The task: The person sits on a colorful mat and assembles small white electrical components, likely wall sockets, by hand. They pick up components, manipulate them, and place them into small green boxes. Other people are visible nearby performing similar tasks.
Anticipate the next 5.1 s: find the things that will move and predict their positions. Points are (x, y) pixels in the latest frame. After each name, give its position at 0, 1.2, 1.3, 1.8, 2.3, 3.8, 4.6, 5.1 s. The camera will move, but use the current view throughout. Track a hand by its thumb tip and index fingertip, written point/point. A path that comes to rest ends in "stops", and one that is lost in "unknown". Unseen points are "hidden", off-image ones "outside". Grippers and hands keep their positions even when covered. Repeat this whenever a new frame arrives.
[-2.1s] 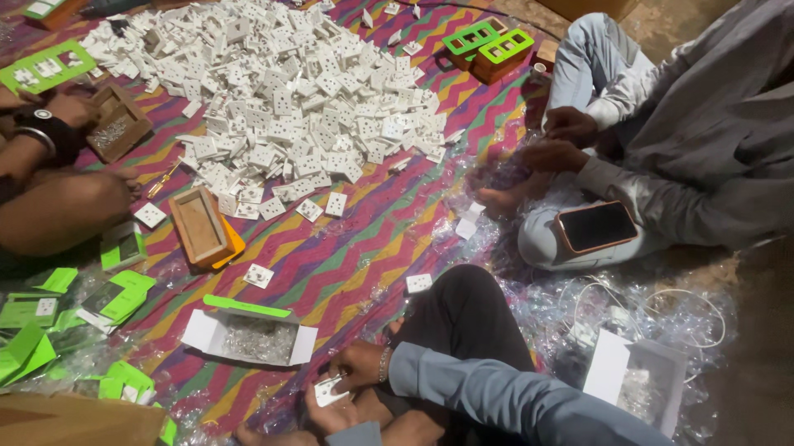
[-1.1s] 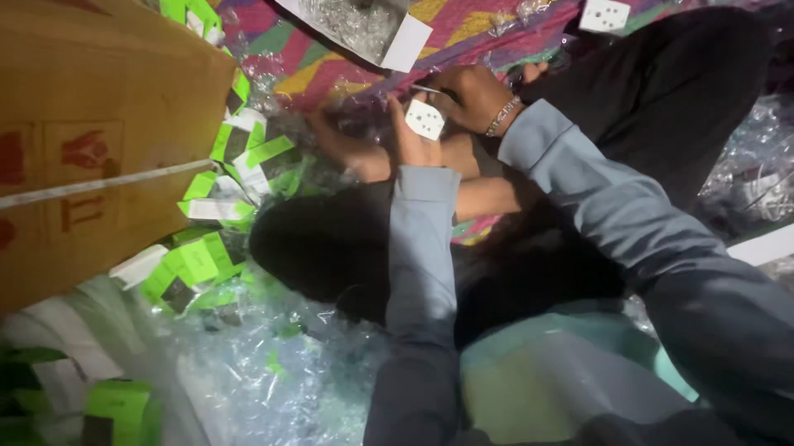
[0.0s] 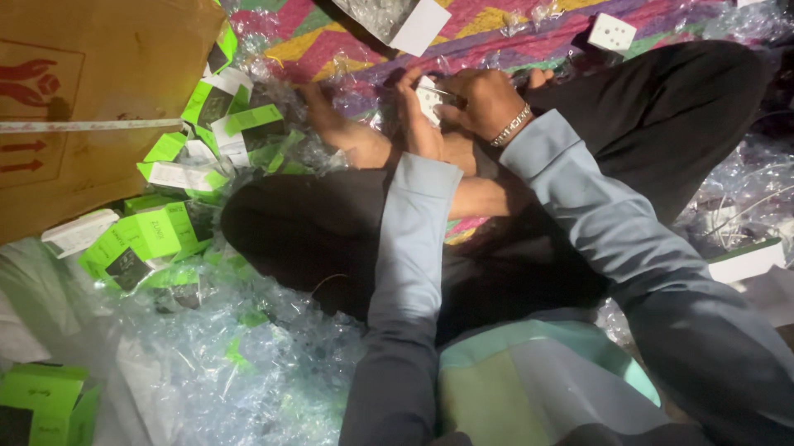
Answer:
white wall socket: (429, 100) (413, 99) (409, 94) (410, 96) (410, 92) (408, 104) (422, 93) (439, 99)
small thin screwdriver: (449, 94) (428, 82) (427, 81) hidden hidden hidden hidden (470, 51)
left hand: (395, 87)/(417, 66) (390, 81)/(400, 64) (385, 82)/(396, 64) (402, 83)/(403, 66) (400, 79)/(395, 63) (392, 75)/(400, 67) (422, 84)/(424, 60) (425, 85)/(442, 69)
right hand: (442, 108)/(443, 83) (425, 85)/(429, 70) (422, 95)/(420, 73) (418, 100)/(423, 88) (424, 82)/(422, 73) (419, 105)/(411, 89) (451, 66)/(446, 49) (467, 49)/(466, 55)

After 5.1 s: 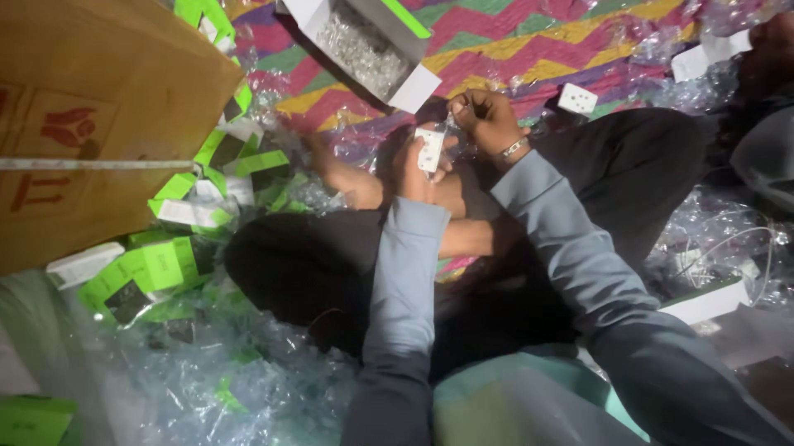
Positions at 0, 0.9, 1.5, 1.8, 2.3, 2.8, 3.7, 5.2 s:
white wall socket: (429, 150) (424, 144) (421, 139) (421, 133) (410, 134) (412, 133) (440, 146) hidden
white wall socket: (577, 99) (577, 99) (577, 99) (577, 99) (577, 99) (577, 99) (577, 99) (522, 77)
small thin screwdriver: (457, 110) (448, 126) (455, 117) (449, 118) (450, 127) (473, 94) (463, 84) hidden
left hand: (417, 138)/(432, 125) (411, 131)/(420, 119) (402, 131)/(420, 112) (412, 131)/(407, 110) (426, 139)/(400, 116) (433, 136)/(409, 117) (424, 149)/(415, 106) (449, 146)/(442, 129)
right hand: (454, 108)/(453, 113) (443, 133)/(442, 127) (452, 116)/(457, 119) (446, 122)/(448, 119) (441, 136)/(445, 127) (451, 87)/(455, 66) (461, 80)/(460, 85) (514, 92)/(517, 79)

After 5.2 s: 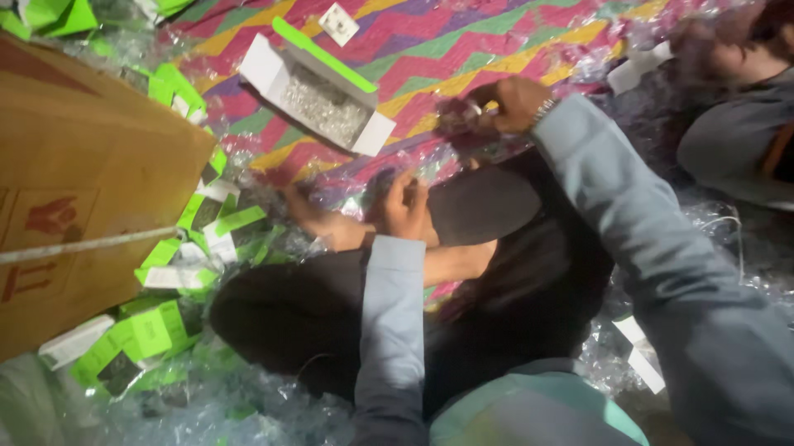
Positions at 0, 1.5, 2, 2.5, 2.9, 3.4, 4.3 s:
white wall socket: (478, 114) (405, 191) (391, 184) (367, 192) (382, 190) (388, 193) (389, 198)
left hand: (423, 183)/(415, 168) (402, 177)/(400, 168) (398, 179)/(390, 170) (361, 190)/(347, 181) (374, 187)/(367, 174) (386, 190)/(381, 179) (379, 184)/(377, 178)
right hand: (476, 126)/(478, 113) (425, 193)/(419, 184) (426, 198)/(410, 179) (425, 212)/(427, 207) (402, 191)/(401, 182) (408, 195)/(404, 188) (410, 212)/(405, 203)

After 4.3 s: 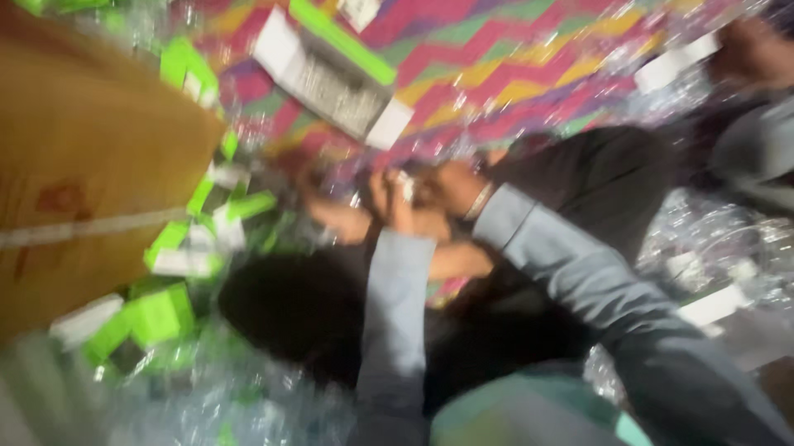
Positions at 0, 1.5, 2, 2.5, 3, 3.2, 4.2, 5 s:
white wall socket: (402, 187) (384, 192) (385, 189) (397, 171) (399, 176) (388, 173) (393, 167) (392, 182)
small thin screwdriver: hidden hidden hidden hidden hidden hidden (408, 150) (408, 174)
left hand: (392, 172)/(389, 166) (462, 268)/(475, 266) (466, 266)/(470, 261) (470, 265)/(475, 263) (431, 194)/(436, 177) (386, 170)/(379, 148) (395, 166)/(380, 156) (374, 168)/(382, 164)
right hand: (423, 202)/(417, 192) (397, 178)/(394, 170) (397, 193)/(394, 186) (405, 171)/(403, 162) (420, 128)/(424, 123) (404, 179)/(402, 162) (405, 169)/(399, 151) (408, 185)/(410, 178)

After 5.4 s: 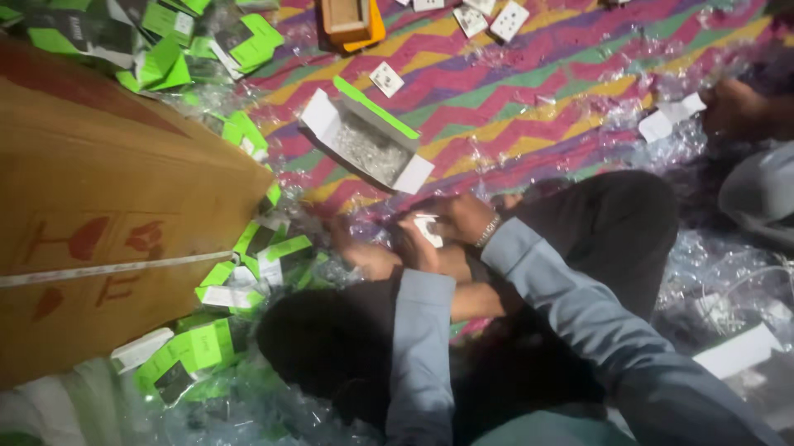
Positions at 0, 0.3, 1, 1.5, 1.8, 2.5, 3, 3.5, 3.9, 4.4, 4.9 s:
white wall socket: (428, 229) (437, 234) (433, 223) (432, 214) (421, 224) (421, 230) (413, 220) (427, 228) (430, 219) (417, 219) (424, 216)
left hand: (407, 219)/(418, 211) (420, 217)/(427, 207) (397, 214)/(425, 196) (413, 212)/(423, 204) (408, 214)/(409, 203) (403, 216)/(413, 202) (400, 218)/(401, 209) (409, 213)/(419, 206) (422, 214)/(415, 199) stops
right hand: (430, 232)/(418, 210) (438, 233)/(434, 213) (434, 223)/(428, 203) (431, 220)/(435, 203) (430, 230)/(429, 218) (428, 243)/(418, 220) (428, 230)/(424, 214) (436, 227)/(429, 209) (460, 218)/(440, 204) (446, 250)/(436, 237) (442, 223)/(440, 213)

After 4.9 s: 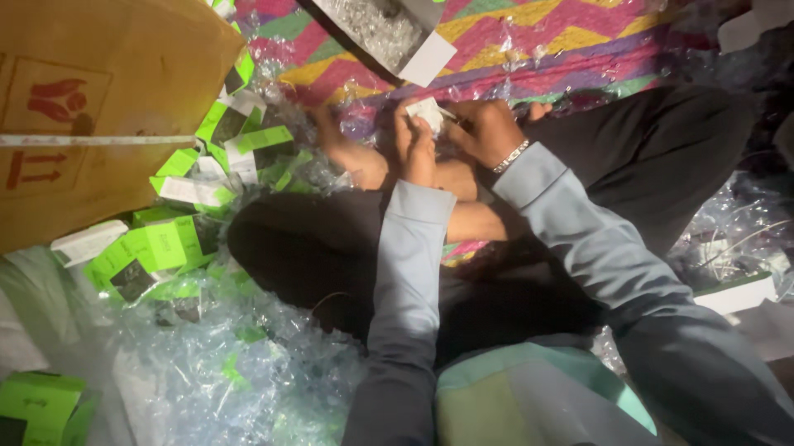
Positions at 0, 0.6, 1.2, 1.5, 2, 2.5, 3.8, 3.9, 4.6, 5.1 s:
small thin screwdriver: (452, 116) (452, 117) (452, 106) (456, 99) (449, 109) (451, 111) (453, 101) (453, 101) (459, 95) (452, 105)
left hand: (418, 117)/(415, 101) (410, 116)/(430, 98) (419, 123)/(413, 111) (429, 121)/(425, 104) (423, 117)/(433, 106) (421, 117)/(428, 101) (431, 118)/(417, 95) (444, 117)/(433, 95) (426, 117)/(429, 100) (408, 117)/(420, 108)
right hand: (448, 126)/(447, 114) (446, 129)/(452, 134) (445, 111)/(453, 106) (444, 120)/(446, 99) (447, 131)/(435, 102) (449, 122)/(453, 119) (454, 115)/(452, 108) (453, 117)/(451, 113) (454, 119)/(450, 93) (447, 122)/(454, 106)

